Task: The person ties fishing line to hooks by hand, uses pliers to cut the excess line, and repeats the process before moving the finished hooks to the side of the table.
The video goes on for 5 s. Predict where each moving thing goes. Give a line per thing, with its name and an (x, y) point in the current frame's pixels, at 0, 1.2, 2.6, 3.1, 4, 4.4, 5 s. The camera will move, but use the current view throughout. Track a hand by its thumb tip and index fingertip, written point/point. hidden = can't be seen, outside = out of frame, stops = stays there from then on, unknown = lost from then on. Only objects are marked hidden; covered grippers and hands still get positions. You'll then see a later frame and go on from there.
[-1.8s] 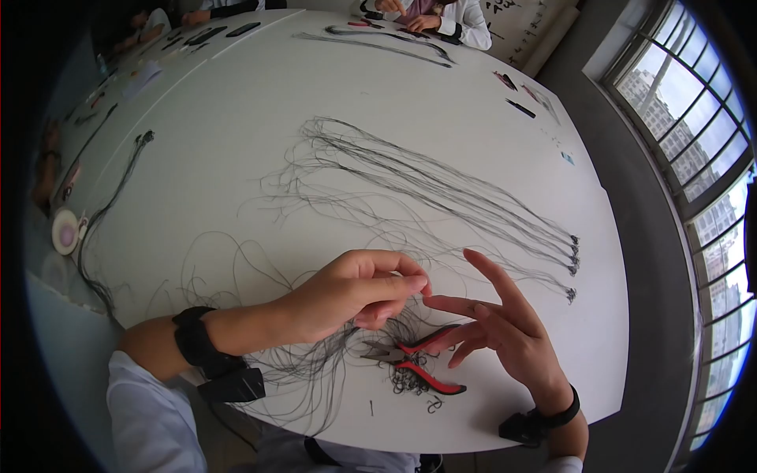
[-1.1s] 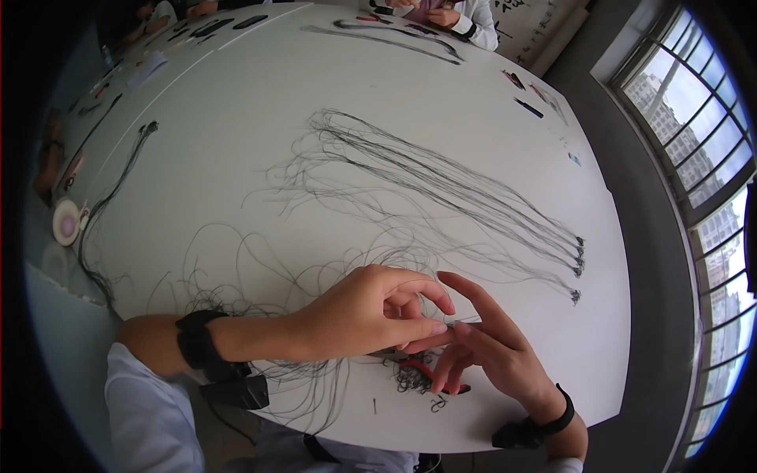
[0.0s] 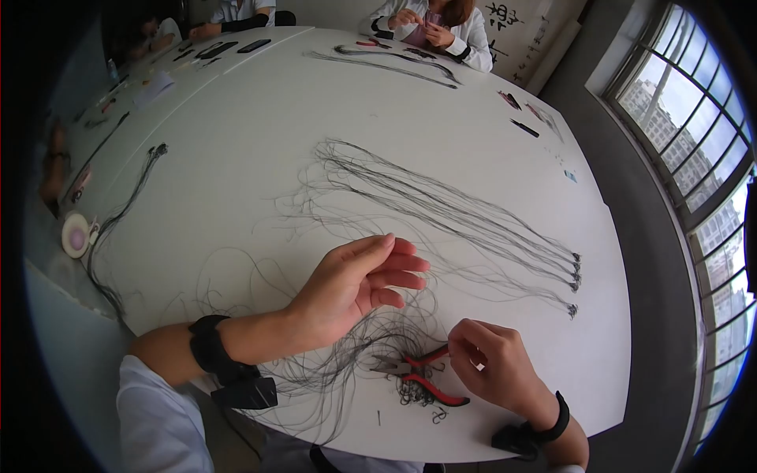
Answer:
single fishing line with hook: (408, 254) (410, 253) (446, 341) (431, 278) (445, 344) (446, 343) (435, 326)
left hand: (386, 234)/(408, 254) (397, 243)/(423, 265) (441, 343)/(446, 355) (419, 274)/(445, 292) (435, 350)/(447, 356) (431, 346)/(440, 348) (420, 329)/(429, 328)
right hand: (459, 348)/(460, 342) (431, 386)/(432, 378) (554, 305)/(543, 318) (434, 369)/(442, 361) (465, 354)/(458, 340) (467, 343)/(461, 331) (456, 351)/(466, 339)

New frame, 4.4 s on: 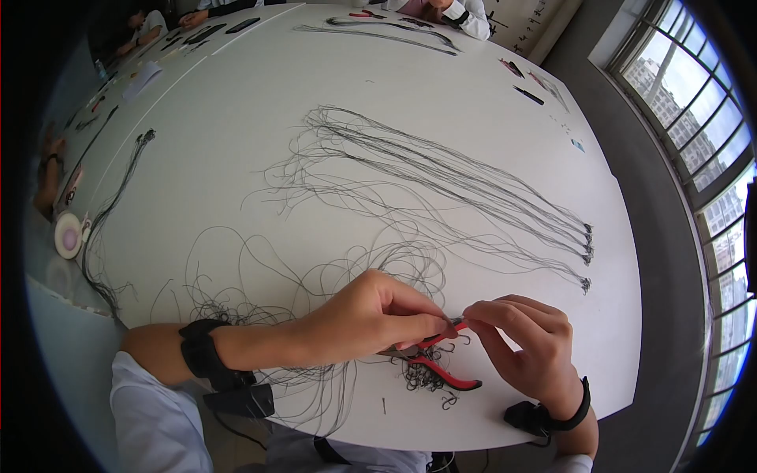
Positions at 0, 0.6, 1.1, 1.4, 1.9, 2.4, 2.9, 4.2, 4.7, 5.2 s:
red-handled pliers: (420, 354) (420, 354) (419, 351) (425, 351) (487, 300) (485, 298) (483, 298) (436, 328) (432, 333) (432, 333)
single fishing line with hook: (455, 323) (443, 303) (410, 231) (397, 196) (420, 242) (434, 264) (435, 265) (423, 254) (452, 318) (462, 308)
left hand: (438, 326)/(449, 328) (426, 307)/(435, 305) (397, 235)/(412, 241) (384, 212)/(400, 206) (406, 246)/(422, 251) (419, 268)/(432, 275) (420, 272)/(432, 280) (403, 253)/(416, 269) (433, 315)/(441, 322) (431, 293)/(437, 300)
right hand: (478, 322)/(473, 309) (467, 331)/(477, 317) (447, 382)/(461, 357) (457, 374)/(458, 356) (472, 331)/(492, 314) (472, 316)/(495, 309) (475, 311)/(490, 311) (446, 351)/(451, 333) (454, 328)/(463, 321) (474, 323)/(474, 332)

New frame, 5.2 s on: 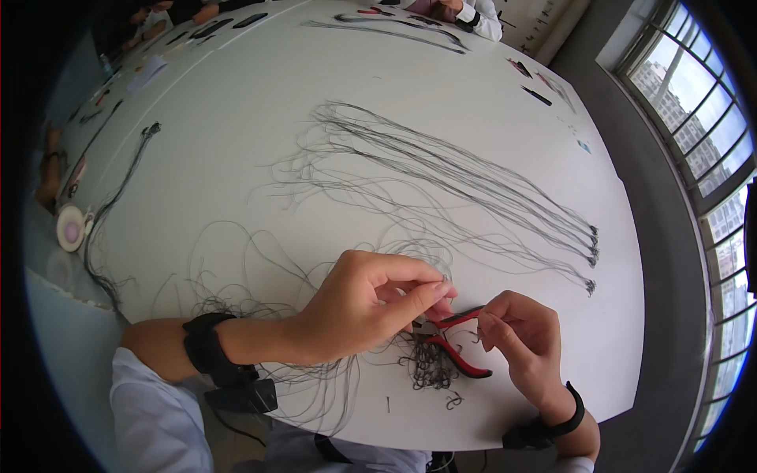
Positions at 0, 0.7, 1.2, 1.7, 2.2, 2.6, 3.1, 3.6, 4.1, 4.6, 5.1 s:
single fishing line with hook: (470, 307) (596, 263) (603, 289) (590, 285) hidden hidden hidden hidden hidden hidden hidden
left hand: (440, 292)/(445, 299) (371, 166)/(382, 176) (312, 154)/(318, 161) (334, 155)/(328, 123) (352, 191)/(358, 152) (365, 205)/(376, 174) (409, 230)/(424, 190) (489, 270)/(510, 204) (443, 218)/(443, 210) (418, 204)/(421, 196) (419, 220)/(421, 197)
right hand: (481, 322)/(480, 332) (598, 259)/(592, 271) (602, 278)/(599, 287) (596, 283)/(595, 295) (603, 282)/(601, 285) (584, 289)/(592, 272) (588, 285)/(590, 280) (590, 283)/(594, 281) (592, 278)/(595, 280) (591, 279)/(594, 279) (598, 277)/(601, 275)

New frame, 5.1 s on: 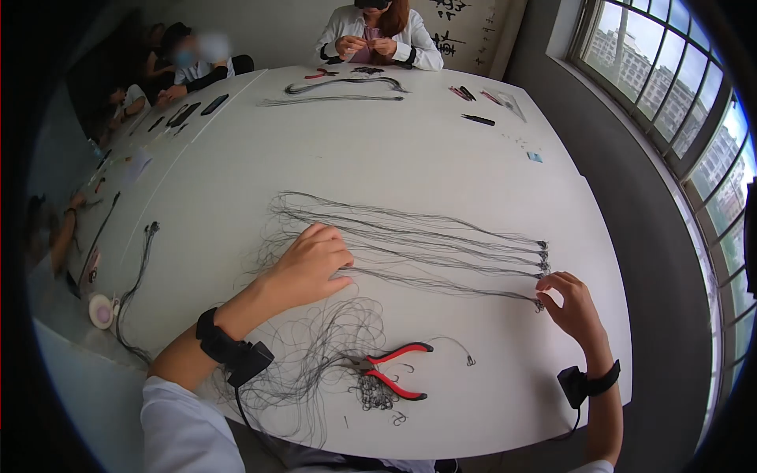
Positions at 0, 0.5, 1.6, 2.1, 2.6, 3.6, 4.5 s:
red-handled pliers: (371, 367) (371, 367) (371, 367) (371, 367) (376, 370) (476, 363) (462, 383)
tangled bunch of lines and hooks: (322, 364) (322, 364) (322, 364) (322, 364) (322, 364) (346, 365) (348, 382)
left hand: (348, 284)/(347, 266) (352, 285)/(347, 268) (338, 280)/(336, 266) (339, 330)/(342, 299) (335, 391)/(361, 329) (381, 338)/(382, 335) (332, 432)/(359, 365)
right hand: (541, 294)/(543, 292) (540, 297)/(541, 293) (536, 300)/(538, 298) (435, 377)/(442, 345) (394, 389)/(387, 373) (485, 381)/(489, 375) (384, 400)/(362, 362)

